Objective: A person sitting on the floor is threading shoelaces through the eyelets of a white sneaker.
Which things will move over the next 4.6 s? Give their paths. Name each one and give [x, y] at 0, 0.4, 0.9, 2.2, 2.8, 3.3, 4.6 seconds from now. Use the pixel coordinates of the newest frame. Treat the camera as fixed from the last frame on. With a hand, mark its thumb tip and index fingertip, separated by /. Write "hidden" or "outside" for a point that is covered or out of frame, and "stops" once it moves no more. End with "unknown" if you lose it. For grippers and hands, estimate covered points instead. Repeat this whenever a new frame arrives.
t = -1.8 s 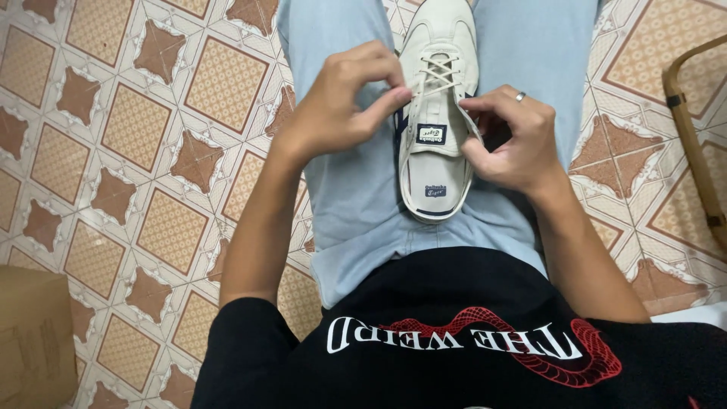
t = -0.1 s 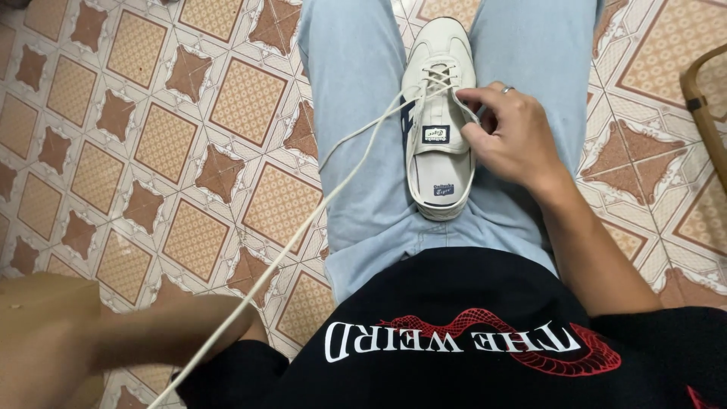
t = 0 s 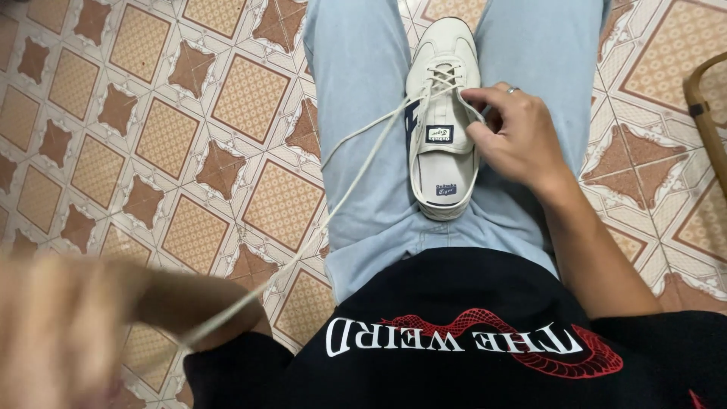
white shoelace: [389, 120] [424, 96] [434, 72] stops
left hand: [13, 407]/[3, 406] [412, 135]/[420, 122] [442, 92]/[443, 90] [437, 97]/[440, 98] [443, 104]/[446, 108] stops

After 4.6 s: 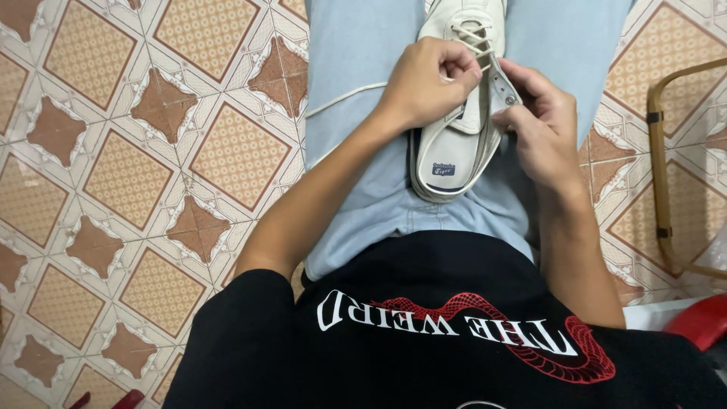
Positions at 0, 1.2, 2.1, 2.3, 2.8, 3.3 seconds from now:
white sneaker with navy stripes: [466, 100] [464, 105] [459, 98] [454, 92] stops
white shoelace: [475, 45] [480, 43] [488, 55] [484, 57] [477, 53] [469, 50]
left hand: [470, 78]/[474, 84] [477, 70]/[477, 79] [477, 66]/[451, 83] [457, 50]/[439, 71] [395, 12]/[392, 36] [414, 48]/[401, 50]
right hand: [506, 115]/[495, 65] [503, 118]/[497, 64] [617, 43]/[603, 48] [704, 61]/[696, 55] outside/[726, 97] [563, 52]/[552, 40]

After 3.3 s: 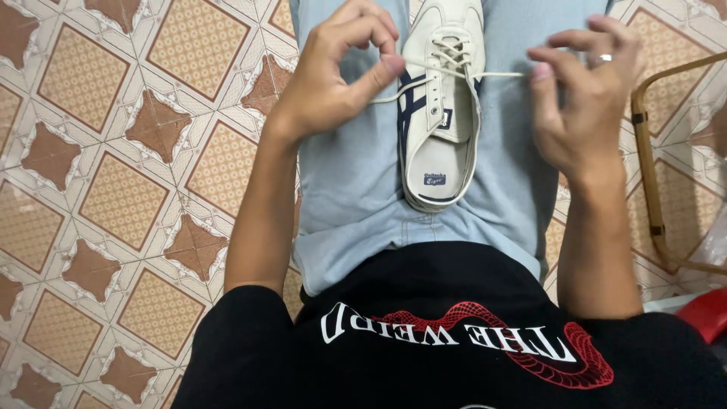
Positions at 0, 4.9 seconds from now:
left hand: [401, 65]/[389, 67] [378, 84]/[367, 91]

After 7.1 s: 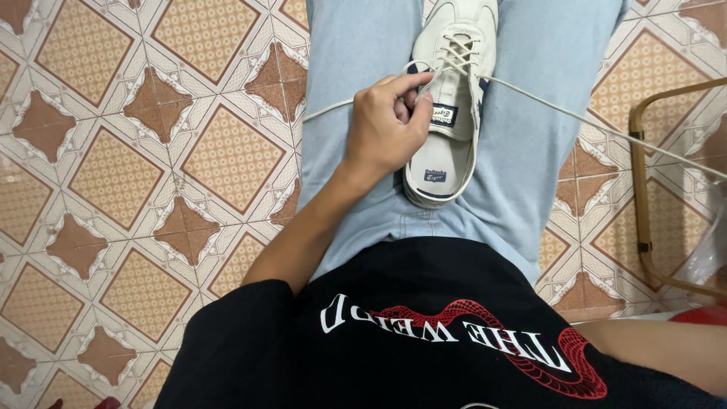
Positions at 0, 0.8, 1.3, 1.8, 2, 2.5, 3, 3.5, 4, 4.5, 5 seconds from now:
white sneaker with navy stripes: [451, 97] [457, 99] [461, 91] [469, 102] [469, 103] [468, 106] [454, 107] stops
white shoelace: [463, 61] [471, 60] [469, 59] [478, 62] [476, 64] [473, 65] [460, 66] stops
left hand: [424, 100]/[432, 79] [428, 95]/[440, 75] [453, 132]/[455, 113] [439, 119]/[444, 116] [438, 118]/[444, 125] [441, 130]/[449, 129] [430, 138]/[435, 143] [436, 138]/[438, 144] [428, 141]/[438, 140] [429, 142]/[437, 140] [428, 145]/[434, 147]
right hand: [721, 220]/outside [526, 80]/[515, 81] [596, 79]/[577, 82] [634, 103]/[608, 105] [618, 102]/[598, 104] [516, 105]/[507, 107] [478, 104]/[484, 103] [469, 93]/[472, 95] [470, 92]/[471, 79] [484, 93]/[484, 86] [479, 90]/[484, 85]

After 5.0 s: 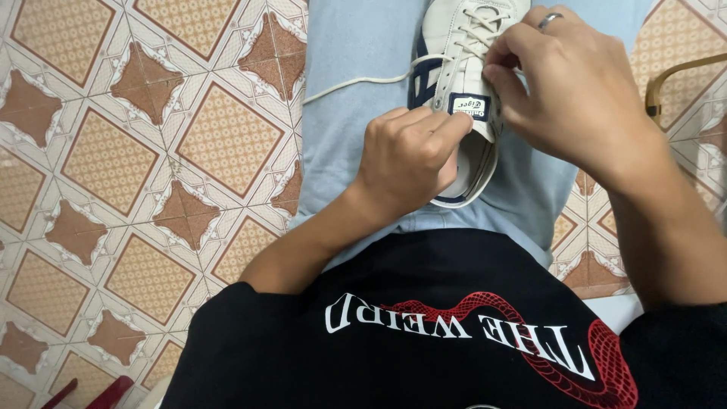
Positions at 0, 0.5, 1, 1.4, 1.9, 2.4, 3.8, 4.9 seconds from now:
white sneaker with navy stripes: [468, 91] [461, 89] [465, 74] [481, 74] [497, 102] [507, 100] [504, 90] [526, 85]
white shoelace: [475, 39] [476, 35] [489, 30] [489, 30] [501, 30] [507, 33] [481, 45] [442, 52]
left hand: [443, 134]/[451, 137] [453, 127]/[459, 128] [490, 115]/[492, 108] [510, 103]/[496, 100] [489, 59]/[487, 51] [486, 54]/[479, 50] outside outside/[2, 114]
right hand: [501, 68]/[507, 62] [505, 70]/[505, 55] [498, 138]/[518, 23] [511, 95]/[509, 39] [531, 99]/[507, 50] [529, 99]/[504, 50] [524, 89]/[523, 58] [521, 87]/[531, 60]

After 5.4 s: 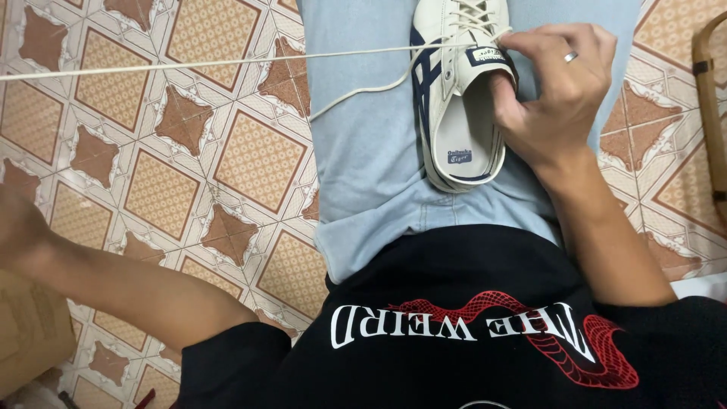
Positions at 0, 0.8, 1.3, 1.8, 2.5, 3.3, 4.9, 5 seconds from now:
white sneaker with navy stripes: [462, 75] [480, 93] [480, 93] [480, 93] [480, 93] [497, 60] [518, 58] [520, 59]
white shoelace: [431, 50] [430, 54] [367, 73] [448, 50] [471, 32] [471, 31] hidden [444, 66]
right hand: [500, 68]/[504, 42] [491, 112]/[499, 50] [404, 48]/[395, 66] [379, 171]/[361, 147] [483, 105]/[491, 93] [502, 89]/[503, 68] [493, 80]/[496, 72] [496, 83]/[499, 67]

